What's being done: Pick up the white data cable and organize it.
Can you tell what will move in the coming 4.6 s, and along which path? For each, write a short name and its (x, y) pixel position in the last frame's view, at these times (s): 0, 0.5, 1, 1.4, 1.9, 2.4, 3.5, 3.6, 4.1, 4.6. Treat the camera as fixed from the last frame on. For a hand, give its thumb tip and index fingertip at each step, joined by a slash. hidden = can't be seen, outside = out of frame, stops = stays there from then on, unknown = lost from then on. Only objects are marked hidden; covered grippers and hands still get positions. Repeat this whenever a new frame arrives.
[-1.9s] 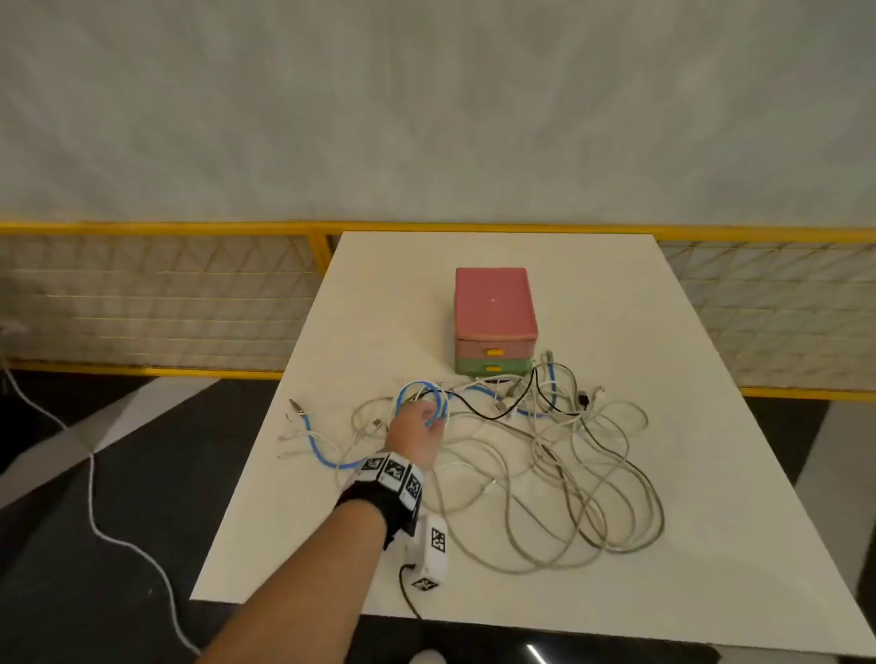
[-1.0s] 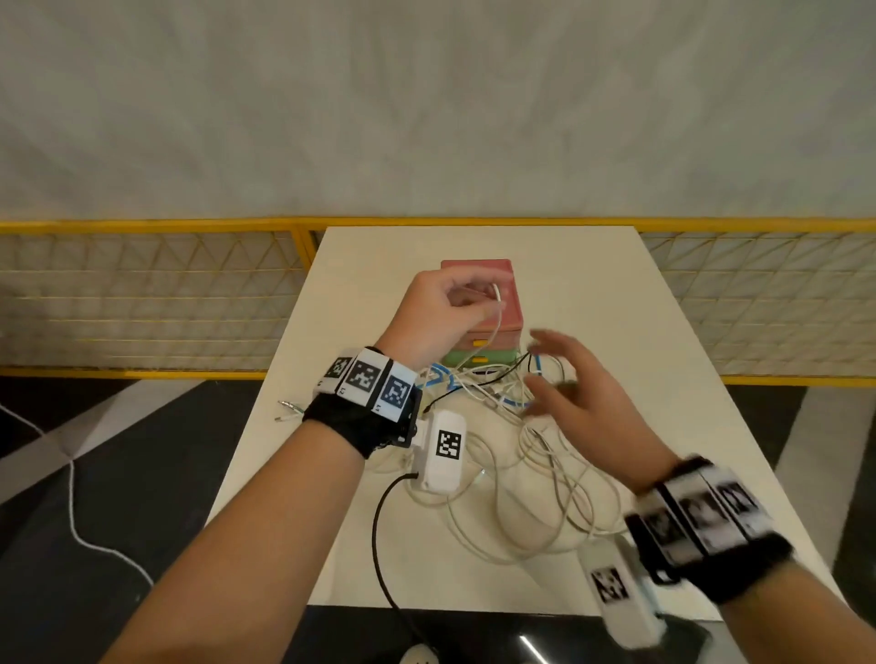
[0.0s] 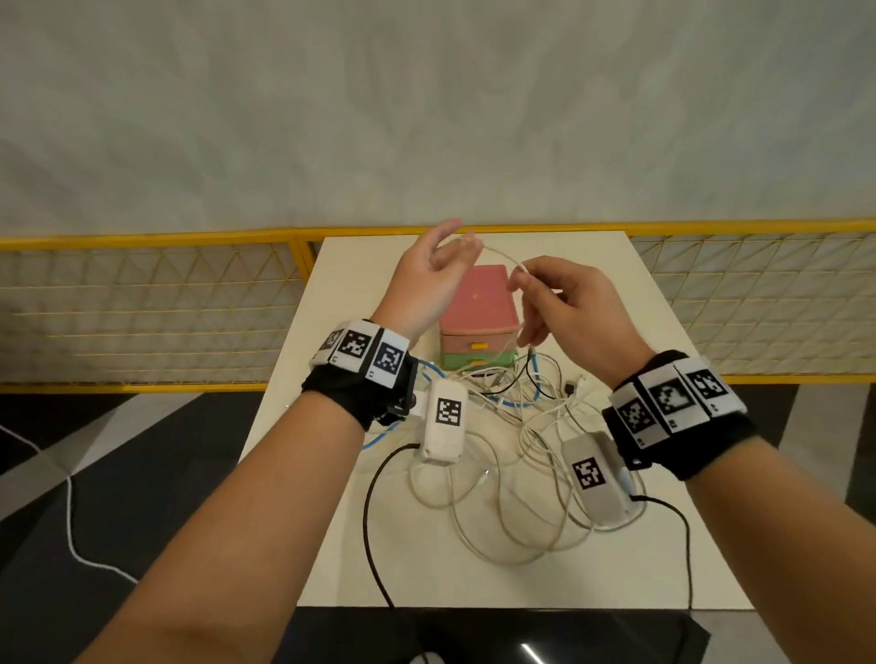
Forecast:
thin white data cable: (517, 266) (510, 333) (475, 303) (440, 335) (454, 307) (496, 304) (506, 322) (494, 234) (439, 238) (478, 222)
left hand: (478, 239)/(465, 222) (501, 251)/(509, 229) (428, 221)/(386, 203) (416, 230)/(438, 230) (437, 199)/(453, 213) (507, 249)/(507, 274) (494, 233)/(480, 266) (464, 165)/(464, 193) (521, 267)/(519, 250) (452, 167)/(443, 191)
right hand: (523, 274)/(511, 291) (497, 277)/(507, 218) (500, 328)/(498, 336) (489, 370)/(486, 348) (462, 320)/(468, 346) (506, 304)/(508, 322) (510, 271)/(516, 292) (513, 284)/(517, 313) (505, 298)/(503, 320) (512, 291)/(497, 308)

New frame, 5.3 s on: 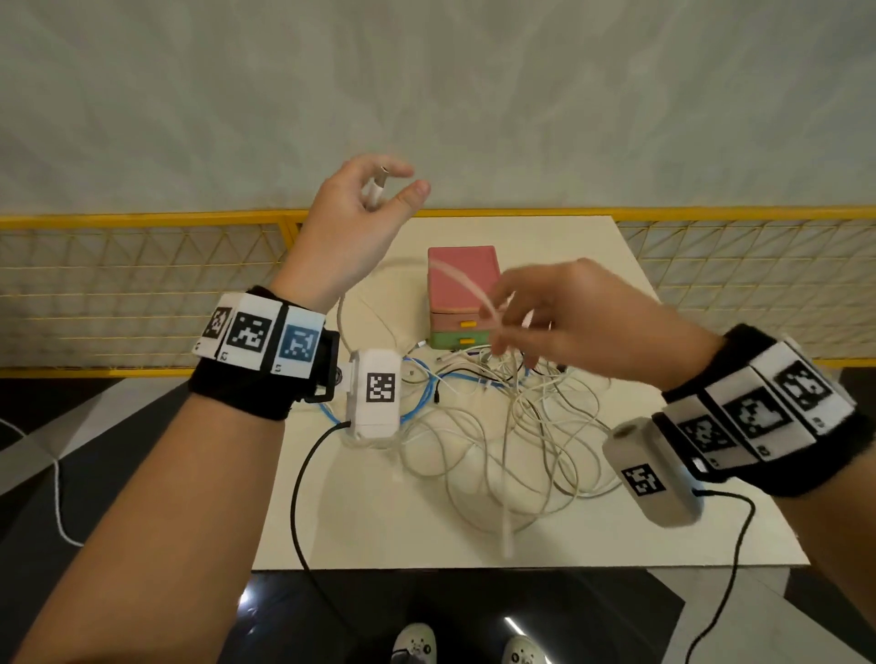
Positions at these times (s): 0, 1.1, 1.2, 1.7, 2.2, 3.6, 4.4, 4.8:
thin white data cable: (458, 278) (424, 333) (404, 345) (377, 563) (388, 558) (447, 504) (421, 495) (412, 496)
thick white data cable: (490, 482) (490, 482) (490, 482) (490, 482) (472, 463) (459, 324) (534, 363) (518, 372)
left hand: (422, 177)/(414, 171) (394, 127)/(428, 206) (351, 110)/(382, 190) (437, 287)/(450, 327) (415, 314)/(437, 326) (429, 203)/(451, 234) (466, 216)/(462, 254) (492, 243)/(500, 230)
right hand: (490, 333)/(486, 321) (440, 385)/(439, 406) (446, 448)/(442, 463) (469, 451)/(449, 446) (449, 428)/(449, 430) (466, 342)/(469, 367) (506, 272)/(505, 294) (497, 269)/(498, 301)

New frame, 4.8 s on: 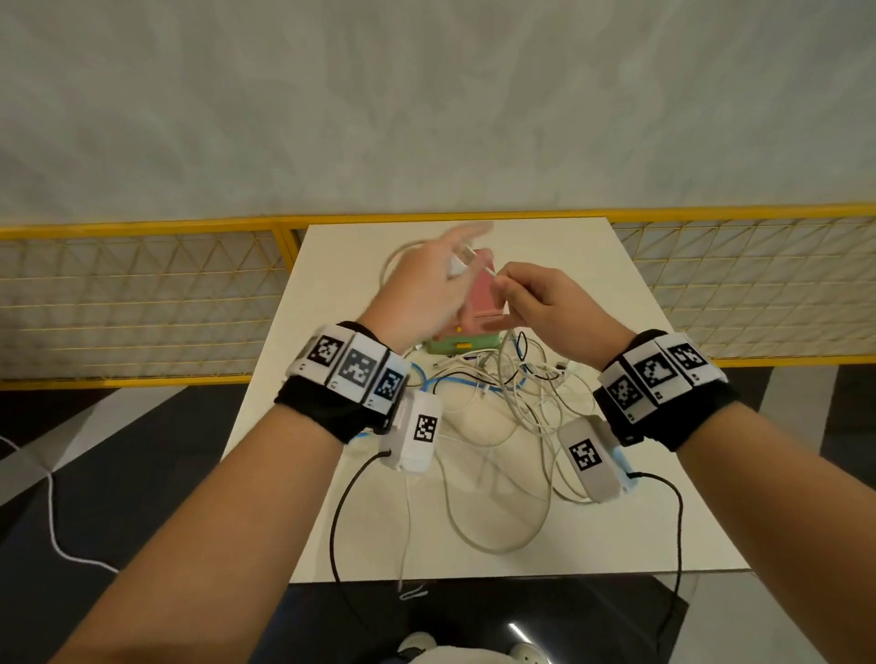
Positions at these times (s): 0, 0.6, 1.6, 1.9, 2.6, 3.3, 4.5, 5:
thin white data cable: (408, 507) (406, 496) (418, 501) (430, 495) (412, 493) (405, 508) (411, 596) (487, 533)
thick white data cable: (513, 376) (488, 273) (519, 254) (519, 215) (479, 228) (461, 261) (512, 536) (513, 622)
left hand: (485, 246)/(493, 233) (406, 172)/(405, 213) (502, 228)/(497, 229) (479, 160)/(468, 187) (372, 121)/(380, 171) (416, 195)/(416, 233) (498, 225)/(554, 288) (463, 235)/(485, 284)
right hand: (490, 273)/(492, 304) (508, 306)/(520, 334) (519, 259)/(527, 289) (528, 252)/(533, 273) (552, 277)/(546, 298) (556, 227)/(548, 234) (478, 357)/(485, 365) (445, 323)/(442, 355)

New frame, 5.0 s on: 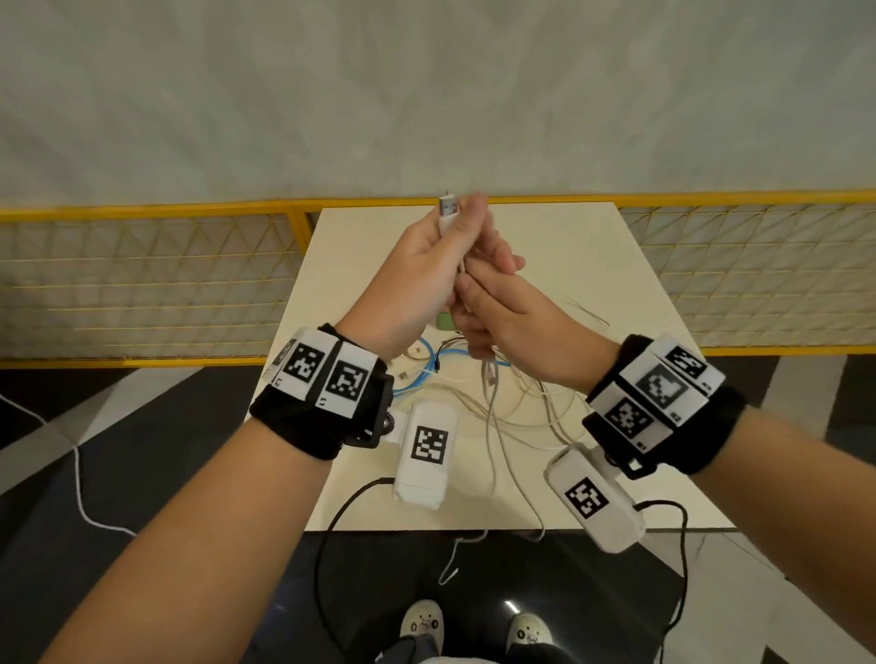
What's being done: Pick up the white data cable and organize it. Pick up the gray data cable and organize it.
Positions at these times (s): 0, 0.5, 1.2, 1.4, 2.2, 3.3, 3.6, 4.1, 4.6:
thin white data cable: (491, 459) (472, 445) (417, 486) (398, 494) (392, 481) (459, 431) (459, 413) (432, 431) (445, 427)
thick white data cable: (511, 465) (512, 436) (439, 485) (403, 505) (424, 476) (485, 435) (482, 412) (453, 436) (464, 437)
gray data cable: (554, 418) (554, 418) (554, 418) (554, 418) (475, 323) (491, 185) (487, 180) (579, 228) (608, 223)
left hand: (474, 196)/(493, 240) (409, 196)/(420, 251) (385, 213)/(377, 256) (413, 258)/(427, 276) (418, 255)/(432, 242) (473, 177)/(495, 204) (448, 129)/(458, 162) (504, 207)/(517, 236) (524, 206)/(516, 245)
right hand: (457, 279)/(453, 305) (443, 361)/(449, 385) (471, 454)/(458, 443) (490, 388)/(477, 387) (489, 318)/(485, 321) (485, 276)/(484, 297) (488, 290)/(490, 317) (515, 225)/(515, 242) (527, 218)/(526, 244)

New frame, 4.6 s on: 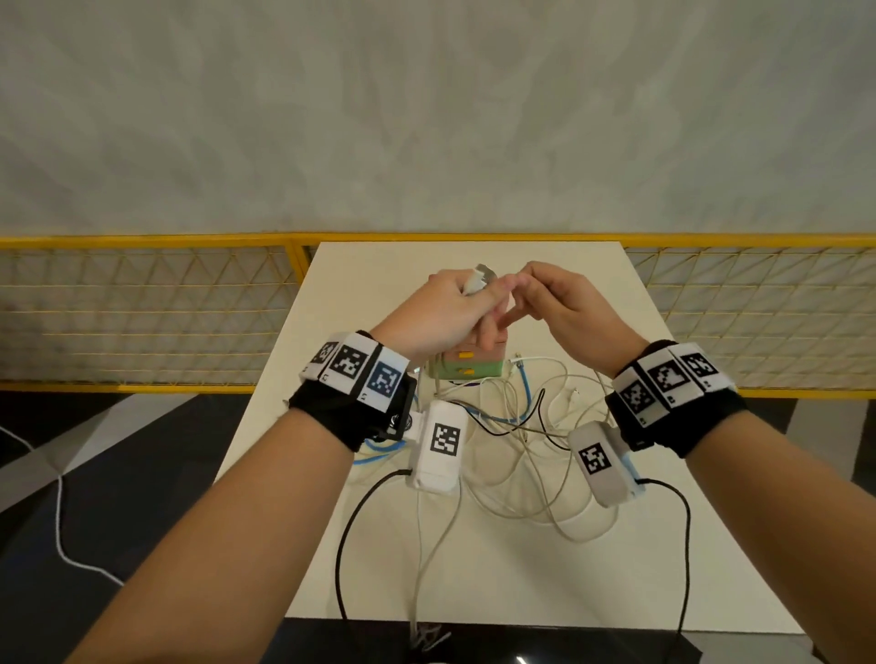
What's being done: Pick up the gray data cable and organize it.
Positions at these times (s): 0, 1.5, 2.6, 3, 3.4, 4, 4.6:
thin white data cable: (419, 527) (395, 495) (389, 536) (392, 566) (382, 555) outside (531, 571)
thick white data cable: (441, 541) (403, 511) (398, 552) (392, 591) (388, 580) (483, 596) (543, 599)
gray data cable: (600, 390) (479, 219) (467, 197) (454, 184) (468, 240) (499, 481) (552, 547)
left hand: (515, 272)/(507, 314) (431, 166)/(445, 194) (411, 150)/(413, 207) (389, 151)/(401, 213) (397, 223)/(403, 214) (552, 263)/(553, 374) (485, 254)/(484, 315)
right hand: (520, 281)/(519, 311) (520, 251)/(520, 283) (548, 278)/(536, 305) (548, 281)/(538, 286) (538, 325)/(524, 319) (486, 389)/(481, 388) (474, 366)/(467, 401)

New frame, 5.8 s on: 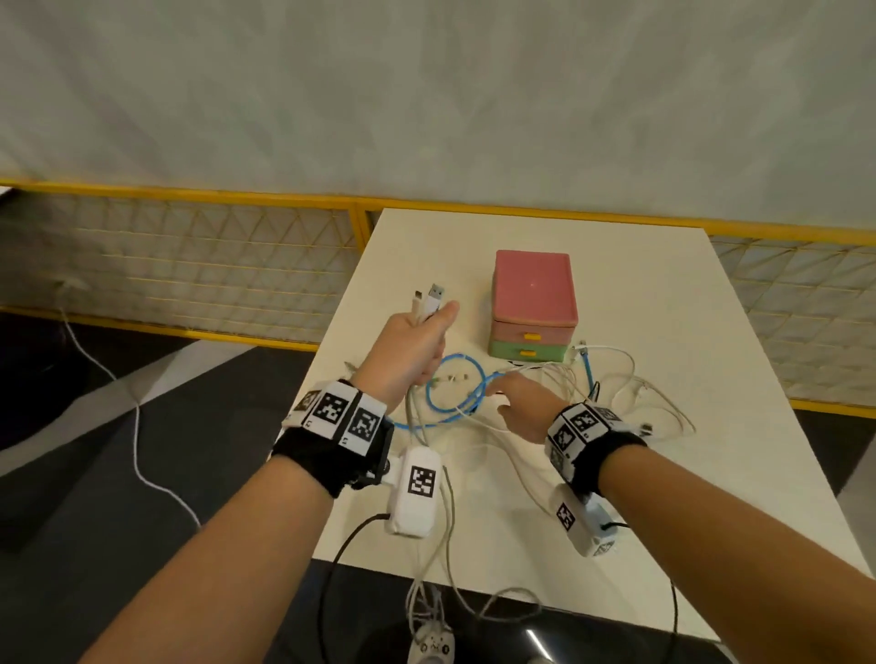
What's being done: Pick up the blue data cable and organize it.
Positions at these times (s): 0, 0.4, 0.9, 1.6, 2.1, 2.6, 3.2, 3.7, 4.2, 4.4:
thin white data cable: (441, 541) (406, 559) (431, 511) (445, 507) (444, 496) (451, 523) (458, 508) (453, 482) (468, 512) (475, 510)
thick white data cable: (433, 561) (425, 530) (421, 532) (433, 529) (468, 501) (445, 540) (453, 529) (437, 500) (463, 531) (473, 533)
gray data cable: (453, 575) (412, 544) (424, 513) (438, 517) (456, 516) (468, 525) (475, 516) (469, 497) (481, 527) (488, 539)
blue data cable: (476, 390) (468, 397) (481, 363) (489, 337) (522, 366) (547, 390) (563, 387) (582, 416) (634, 361) (653, 364)
left hand: (456, 305)/(425, 335) (423, 310)/(398, 339) (509, 304)/(508, 331) (502, 274)/(506, 298) (505, 281)/(483, 291) (547, 314)/(538, 326) (495, 208)/(509, 255) (462, 139)/(478, 157) (567, 232)/(558, 274) (523, 175)/(524, 222)
right hand: (503, 404)/(487, 389) (491, 394)/(479, 389) (514, 320)/(505, 297) (538, 301)/(529, 307) (527, 355)/(492, 341) (541, 282)/(542, 262) (522, 316)/(513, 340) (572, 344)/(577, 375) (613, 251)/(615, 283) (601, 289)/(601, 318)

